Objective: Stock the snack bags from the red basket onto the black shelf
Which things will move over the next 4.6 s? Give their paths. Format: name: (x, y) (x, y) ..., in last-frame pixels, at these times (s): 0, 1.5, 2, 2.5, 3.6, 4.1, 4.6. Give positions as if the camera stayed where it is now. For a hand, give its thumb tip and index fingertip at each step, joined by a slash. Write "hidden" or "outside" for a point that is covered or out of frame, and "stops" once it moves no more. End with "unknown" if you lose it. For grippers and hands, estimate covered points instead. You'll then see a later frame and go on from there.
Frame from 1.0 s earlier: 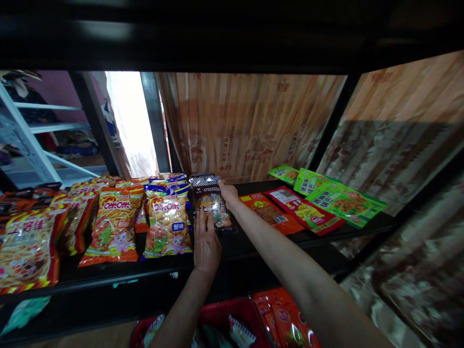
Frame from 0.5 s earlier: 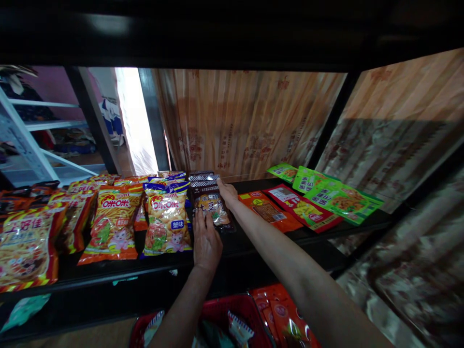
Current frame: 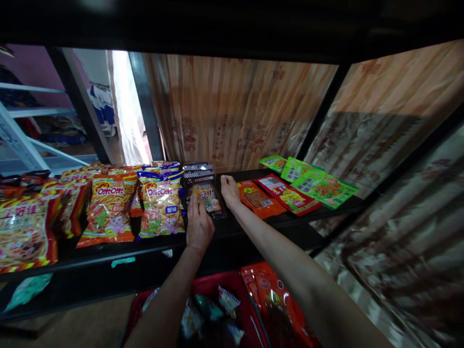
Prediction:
left hand: (204, 214)/(204, 200) (195, 335)/(192, 322) outside outside unknown
right hand: (223, 175)/(221, 178) outside outside outside (228, 330)/(220, 323) (229, 332)/(224, 325) (232, 328)/(228, 314)

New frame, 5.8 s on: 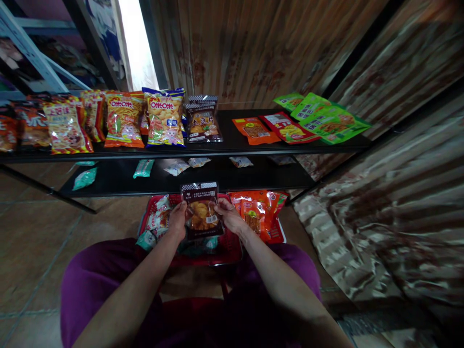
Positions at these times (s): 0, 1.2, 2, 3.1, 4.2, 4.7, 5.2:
dark brown snack bag with checkered edge: (202, 211) (200, 207) (197, 199) (200, 193) (202, 216) stops

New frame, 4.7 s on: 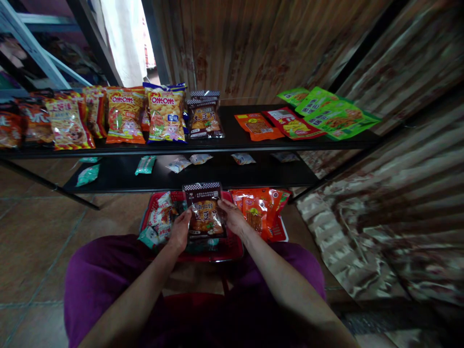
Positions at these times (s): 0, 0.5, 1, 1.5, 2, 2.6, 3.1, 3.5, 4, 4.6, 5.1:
dark brown snack bag with checkered edge: (204, 212) (205, 210) (198, 203) (201, 202) (203, 198) (201, 194) stops

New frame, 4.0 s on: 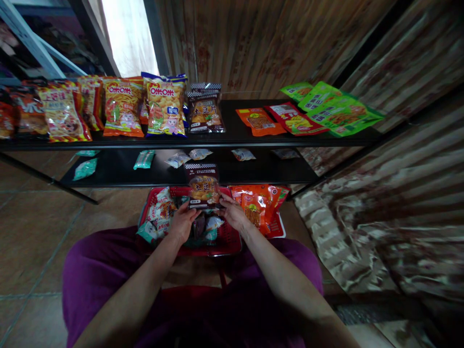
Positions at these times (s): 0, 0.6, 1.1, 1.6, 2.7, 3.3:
dark brown snack bag with checkered edge: (203, 188) (202, 188) (201, 189) (200, 185) (202, 200) (201, 194)
left hand: (196, 210)/(193, 202) (193, 212)/(192, 205) (193, 211)/(192, 208) (201, 204)/(196, 196) (198, 203)/(205, 200) (192, 193)/(195, 191)

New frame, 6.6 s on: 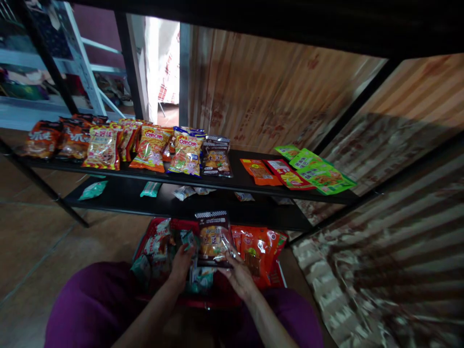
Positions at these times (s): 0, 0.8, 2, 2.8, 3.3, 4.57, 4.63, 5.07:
dark brown snack bag with checkered edge: (215, 239) (209, 244) (231, 165) (224, 158) (223, 160) (225, 162) stops
left hand: (194, 247)/(191, 245) (192, 261)/(190, 259) (214, 171)/(216, 171) (216, 169)/(211, 156) (227, 172)/(219, 159) (224, 152)/(211, 150) (225, 152)/(212, 150) (223, 152)/(207, 148)
right hand: (227, 254)/(226, 244) (220, 263)/(221, 253) (240, 183)/(239, 179) (231, 172)/(230, 176) (231, 173)/(231, 167) (238, 162)/(236, 166) (238, 162)/(236, 165) (234, 161)/(235, 161)

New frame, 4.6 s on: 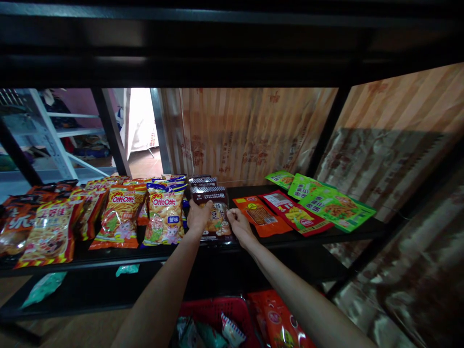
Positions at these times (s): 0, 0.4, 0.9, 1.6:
left hand: (209, 201)/(195, 200) (208, 202)/(188, 198) (208, 197)/(197, 196) (220, 221)/(203, 204)
right hand: (228, 212)/(227, 214) (223, 211)/(225, 208) (227, 202)/(227, 208) (227, 202)/(227, 208)

